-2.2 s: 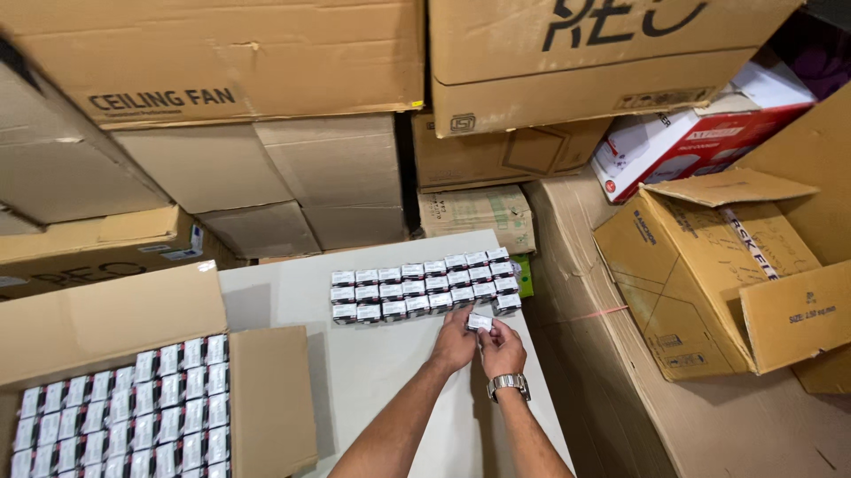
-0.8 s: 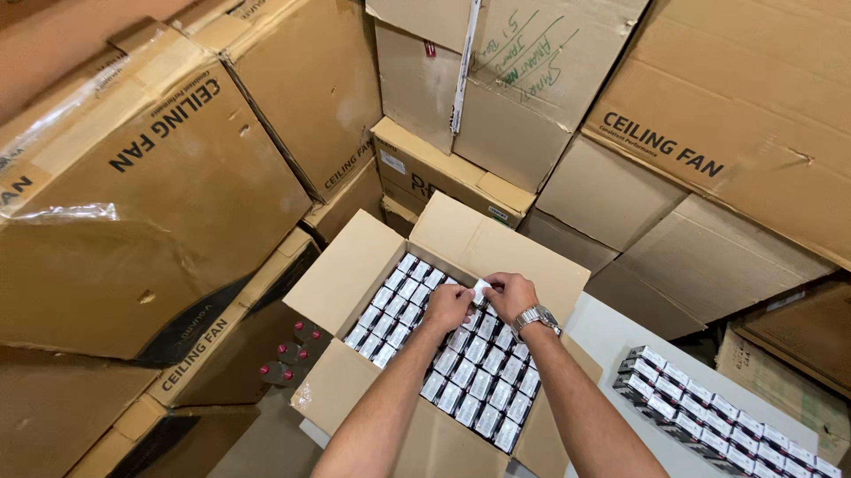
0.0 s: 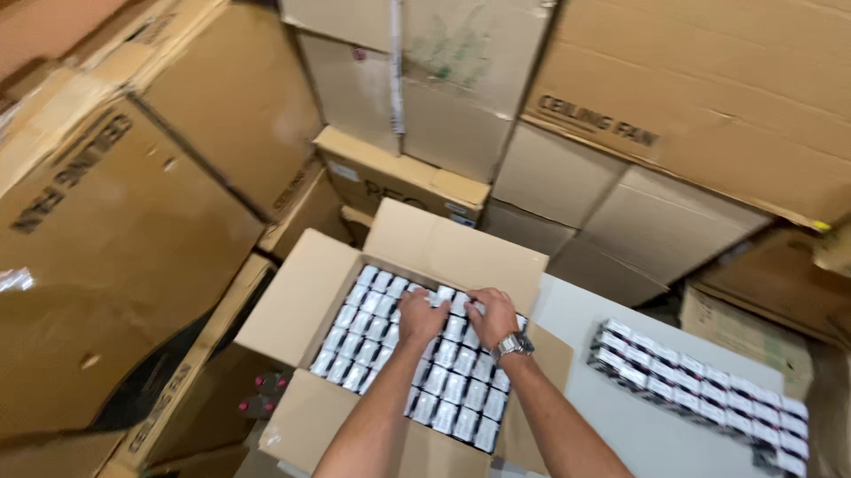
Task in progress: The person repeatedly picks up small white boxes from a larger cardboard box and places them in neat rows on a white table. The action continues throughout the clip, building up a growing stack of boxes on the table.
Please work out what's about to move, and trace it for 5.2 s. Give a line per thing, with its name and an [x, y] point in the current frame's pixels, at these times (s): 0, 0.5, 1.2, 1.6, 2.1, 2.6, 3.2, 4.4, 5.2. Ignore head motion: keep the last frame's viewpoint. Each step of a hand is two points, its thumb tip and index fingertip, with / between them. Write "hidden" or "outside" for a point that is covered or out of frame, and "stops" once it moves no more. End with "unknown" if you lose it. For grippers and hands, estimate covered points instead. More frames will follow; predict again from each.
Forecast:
small white and black box: [608, 361] [608, 361] [602, 362] [574, 341] [440, 322] [402, 373] hidden hidden hidden
small white and black box: [633, 376] [633, 376] [633, 376] [633, 376] [633, 376] [633, 376] [633, 376] [631, 380] [429, 330]
left hand: [448, 301]/[428, 295] [598, 351]/[597, 347] [620, 376]/[598, 352] [578, 355]/[570, 328] [433, 327]/[430, 317] [392, 381]/[392, 384] [417, 365]/[407, 362] [615, 389]/[623, 363] [412, 329]/[421, 321]
right hand: [466, 304]/[465, 292] [596, 362]/[608, 351] [612, 376]/[616, 358] [587, 357]/[591, 334] [450, 337]/[443, 308] [408, 385]/[395, 368] [449, 354]/[439, 335] [632, 393]/[630, 372] [436, 334]/[421, 316]

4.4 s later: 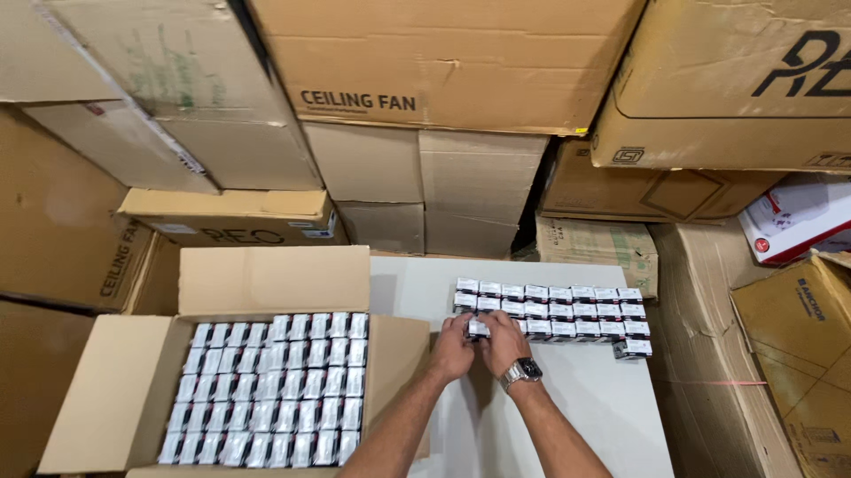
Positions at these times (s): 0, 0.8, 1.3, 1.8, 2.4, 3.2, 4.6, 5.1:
small white and black box: [479, 328] [239, 373] [239, 410] [253, 413] hidden hidden hidden hidden
small white and black box: [517, 325] [517, 325] [517, 325] [517, 325] [517, 325] [509, 335] [215, 363] [231, 394]
left hand: [466, 343]/[470, 315] [219, 379]/[233, 365] [228, 420]/[234, 414] [240, 429]/[244, 423] [316, 355]/[318, 350] [505, 348]/[499, 319] [214, 368]/[222, 371] [223, 400]/[234, 402]
right hand: [483, 340]/[477, 321] [250, 372]/[230, 360] [253, 402]/[234, 402] [260, 411]/[260, 395] [350, 348]/[338, 331] [516, 350]/[512, 326] [233, 355]/[229, 342] [257, 379]/[251, 370]

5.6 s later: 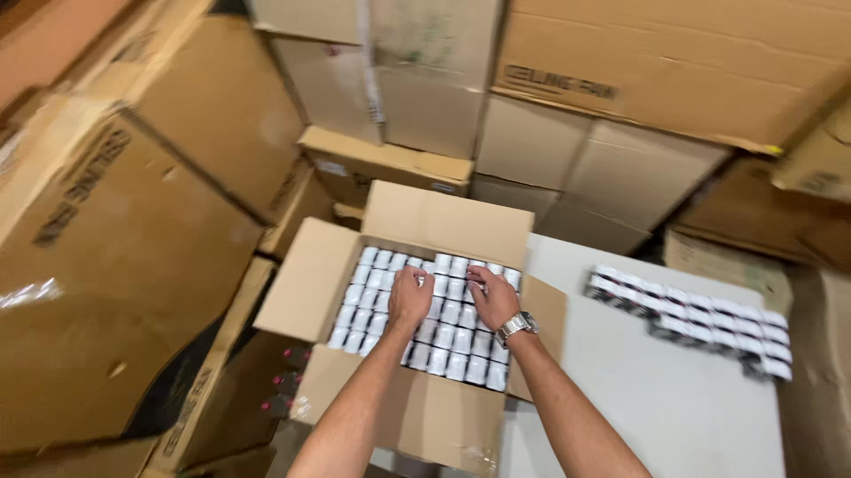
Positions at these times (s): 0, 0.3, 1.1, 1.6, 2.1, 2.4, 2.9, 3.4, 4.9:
small white and black box: [670, 327] [670, 327] [676, 337] [664, 325] [556, 279] [454, 275] [420, 273] [423, 271] [431, 286]
left hand: [428, 276]/[425, 278] [569, 290]/[563, 281] [678, 348]/[656, 322] [666, 336]/[661, 315] [554, 293]/[550, 270] [455, 292]/[446, 271] [417, 276]/[413, 271] [417, 270]/[412, 281] [426, 295]/[425, 277]
right hand: [472, 285]/[467, 268] [582, 309]/[586, 292] [689, 352]/[690, 328] [675, 338]/[676, 316] [570, 294]/[565, 269] [466, 288]/[456, 263] [431, 276]/[421, 267] [435, 271]/[426, 263] [438, 283]/[432, 280]

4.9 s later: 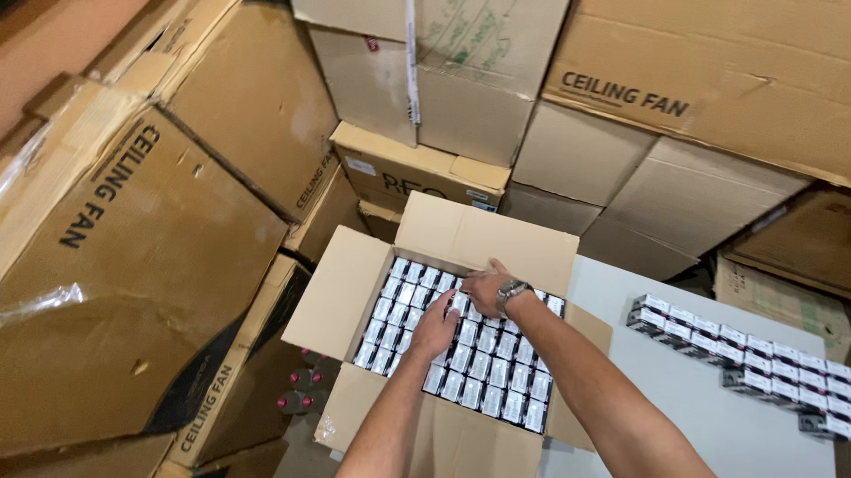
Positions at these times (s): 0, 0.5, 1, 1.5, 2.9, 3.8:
small white and black box: [755, 382] [755, 382] [755, 382] [741, 383] [455, 267] hidden
left hand: [456, 310]/[455, 289] [597, 325]/[597, 317] [764, 406]/[760, 380] [747, 399]/[750, 362] [455, 269]/[456, 281] [500, 271]/[490, 268]
right hand: [468, 296]/[460, 291] [609, 321]/[599, 303] [783, 411]/[789, 395] [750, 402]/[765, 391] [457, 258]/[452, 253] [526, 284]/[526, 270]

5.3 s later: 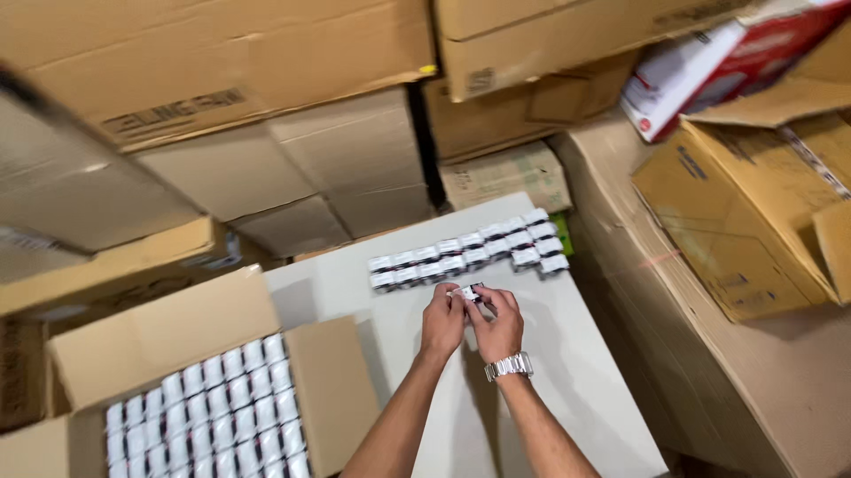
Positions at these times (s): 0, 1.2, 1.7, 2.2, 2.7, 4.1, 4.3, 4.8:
small white and black box: [468, 293] outside outside hidden hidden hidden hidden hidden
small white and black box: [525, 258] [525, 258] [525, 258] [525, 258] [525, 258] [434, 296] [350, 325] [155, 442]
left hand: [459, 295]/[461, 290] outside outside [291, 378]/[294, 365] [494, 286]/[489, 280] [429, 310]/[424, 296] [339, 344]/[342, 333] [116, 476]/[140, 470]
right hand: [469, 305]/[476, 289] outside/[173, 477] outside [303, 364]/[290, 349] [500, 283]/[497, 271] [432, 304]/[436, 293] [340, 335]/[342, 322] [137, 454]/[135, 439]

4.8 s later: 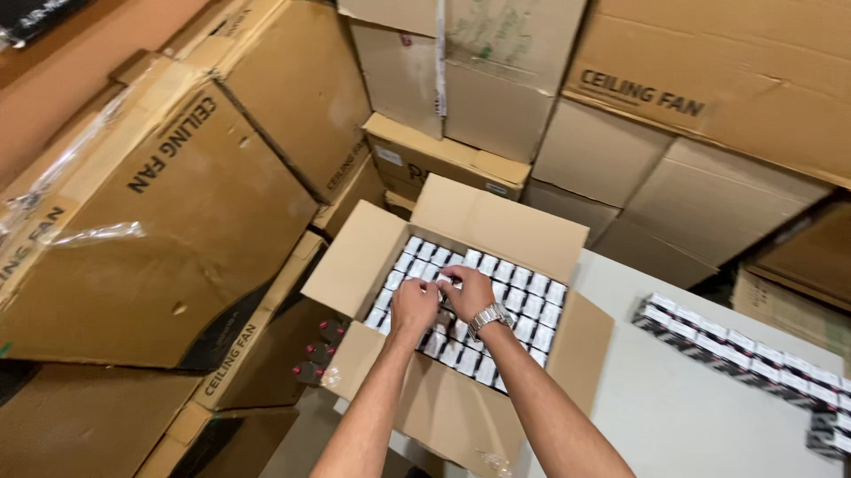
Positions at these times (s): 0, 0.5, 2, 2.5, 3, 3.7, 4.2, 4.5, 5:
small white and black box: [445, 283] [428, 315] hidden hidden hidden hidden hidden hidden hidden
small white and black box: [835, 445] [835, 445] [826, 449] [807, 448] [707, 348] [443, 277] [448, 300] hidden hidden
left hand: [431, 283]/[433, 292] [418, 313]/[419, 321] [832, 441]/[839, 433] [830, 431]/[835, 433] [712, 346]/[720, 335] [434, 271]/[436, 271] [433, 294]/[436, 295] [434, 287]/[435, 288] [636, 339]/[639, 330]
right hand: [439, 281]/[440, 271] [426, 309]/[427, 307] [836, 448]/outside [821, 455]/outside [719, 360]/[753, 343] [433, 288]/[444, 264] [446, 297]/[446, 290] [469, 297]/[459, 279] [640, 348]/[647, 322]

